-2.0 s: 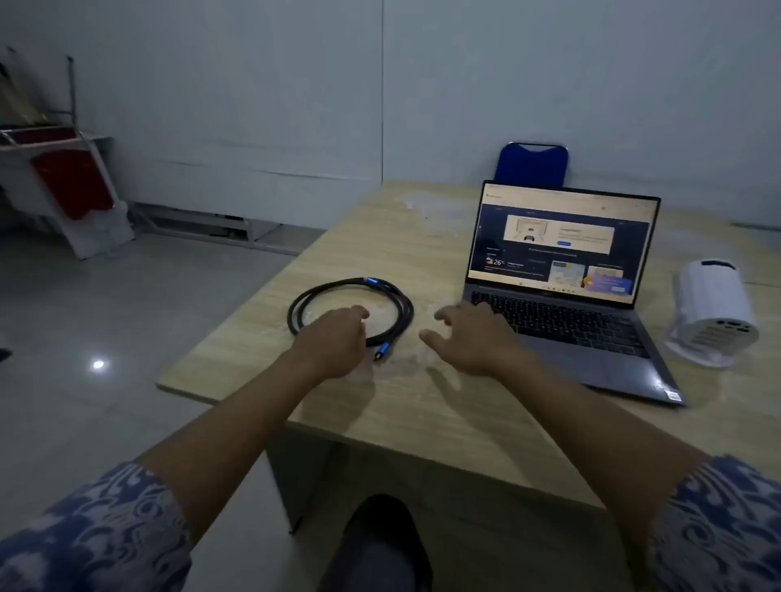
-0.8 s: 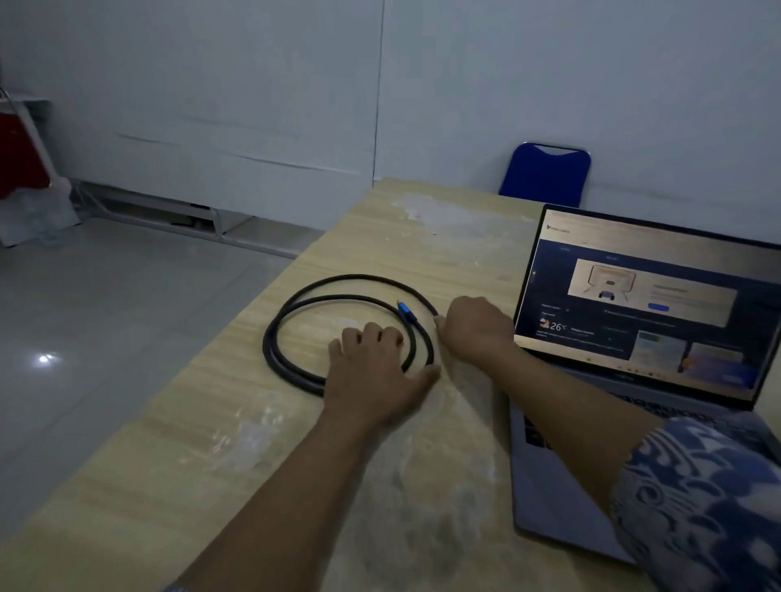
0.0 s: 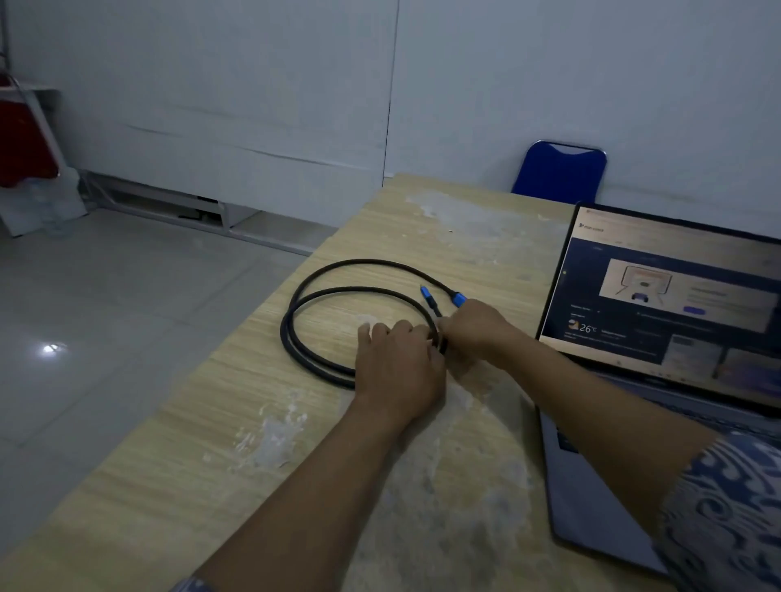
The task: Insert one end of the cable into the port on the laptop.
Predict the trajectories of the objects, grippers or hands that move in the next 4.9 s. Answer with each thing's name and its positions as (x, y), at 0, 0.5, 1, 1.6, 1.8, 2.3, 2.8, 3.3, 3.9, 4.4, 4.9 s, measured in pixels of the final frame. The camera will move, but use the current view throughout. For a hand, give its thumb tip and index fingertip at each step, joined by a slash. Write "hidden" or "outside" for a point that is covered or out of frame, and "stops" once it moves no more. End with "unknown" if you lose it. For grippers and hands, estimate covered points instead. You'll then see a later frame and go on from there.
black cable with blue plugs: (362, 322) (376, 322) (386, 321) (399, 318) (401, 320) (399, 316) (382, 316) (382, 317) (385, 317) stops
left hand: (433, 342)/(427, 339) (469, 352)/(464, 358) (474, 356)/(462, 372) (521, 387)/(524, 352) (508, 367)/(516, 351) (524, 351)/(519, 334) (509, 364)/(512, 355) (512, 374)/(514, 363) (516, 378)/(520, 365) (519, 381)/(523, 369) (519, 382)/(526, 372)
right hand: (439, 321)/(452, 336) (477, 324)/(471, 340) (492, 324)/(479, 340) (522, 333)/(517, 354) (544, 344)/(537, 389) (594, 397)/(597, 403) (540, 412)/(564, 388) (529, 425)/(554, 389) (530, 423)/(549, 394) (532, 422)/(551, 389) (532, 421)/(545, 386)

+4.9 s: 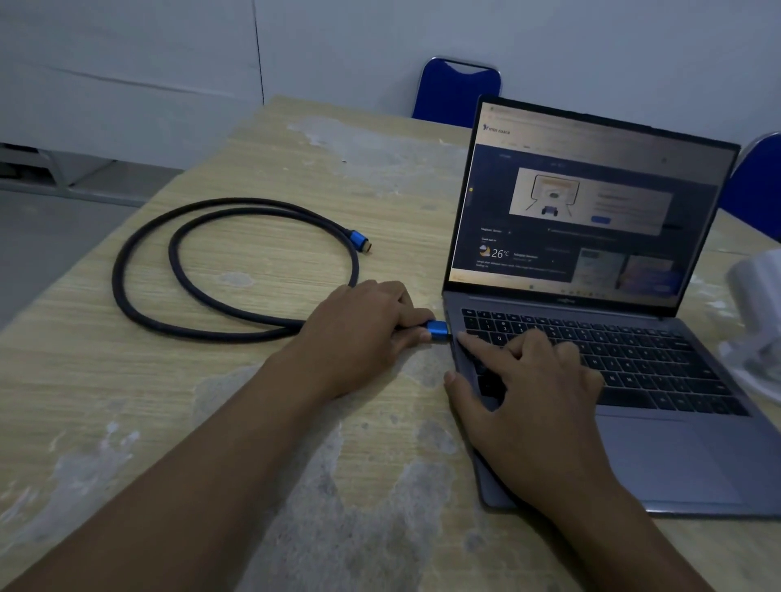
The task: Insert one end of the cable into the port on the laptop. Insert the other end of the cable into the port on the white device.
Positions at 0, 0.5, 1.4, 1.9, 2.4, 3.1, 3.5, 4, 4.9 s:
black cable with blue plugs: (256, 270) (258, 269) (256, 270) (257, 270) (260, 269) (261, 271) (259, 270) (247, 268) (272, 205)
left hand: (432, 327)/(440, 314) (436, 326)/(442, 314) (435, 327)/(440, 315) (436, 328)/(440, 317) (433, 330)/(436, 316) (430, 329)/(429, 320) (433, 328)/(429, 323) (338, 241)/(344, 267) (273, 241)/(262, 218)
right hand: (450, 372)/(461, 326) (454, 369)/(460, 328) (455, 369)/(459, 326) (455, 370)/(457, 327) (458, 371)/(461, 326) (458, 369)/(458, 328) (456, 372)/(458, 328) (437, 324)/(427, 311) (341, 124)/(373, 118)

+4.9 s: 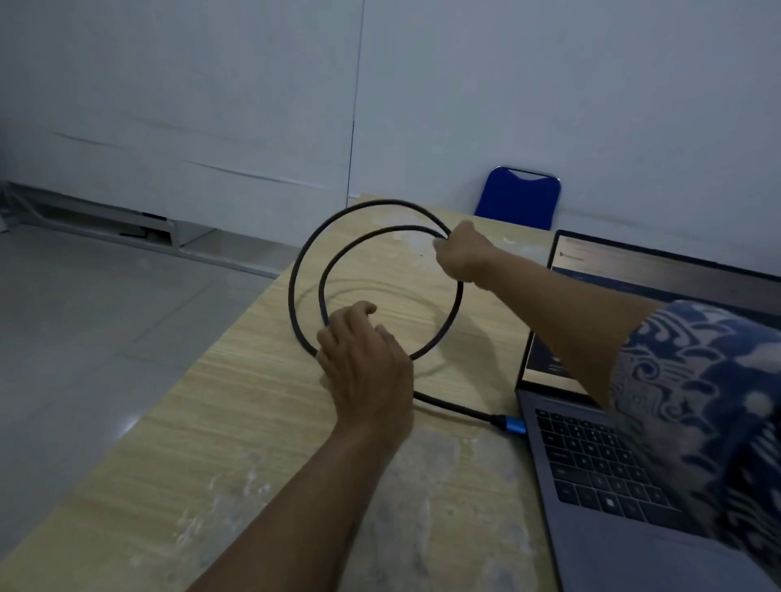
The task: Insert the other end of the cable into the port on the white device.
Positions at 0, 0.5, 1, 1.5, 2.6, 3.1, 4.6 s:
black cable with blue plugs: (376, 299) (374, 299) (396, 295) (371, 256) (634, 250) (604, 268) outside
left hand: (379, 332)/(373, 312) (402, 331)/(381, 320) (375, 317)/(368, 338) (372, 205)/(371, 212) (664, 140)/(641, 155) outside outside
right hand: (436, 239)/(460, 233) (480, 177)/(483, 179) (594, 140)/(589, 146) (665, 142)/(657, 155) outside outside outside

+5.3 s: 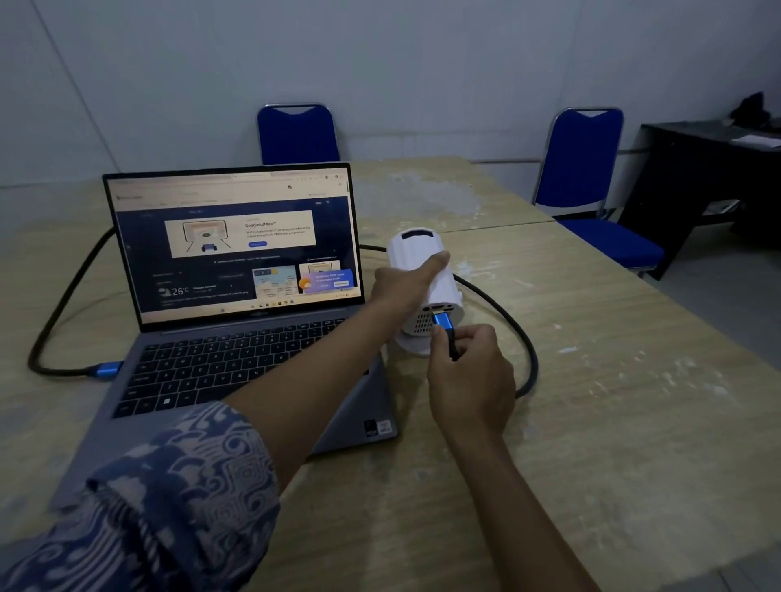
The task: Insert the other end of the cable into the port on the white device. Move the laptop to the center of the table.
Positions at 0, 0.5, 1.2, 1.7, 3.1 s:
black cable with blue plugs: (367, 247) (365, 248) (361, 248) (353, 249) outside
left hand: (446, 248)/(403, 274) (445, 249)/(402, 274) (444, 257)/(394, 272) (422, 269)/(379, 275) (80, 475)/(96, 443)
right hand: (441, 326)/(454, 338) (440, 323)/(453, 338) (437, 319)/(451, 334) (427, 328)/(449, 330) (332, 420)/(376, 395)

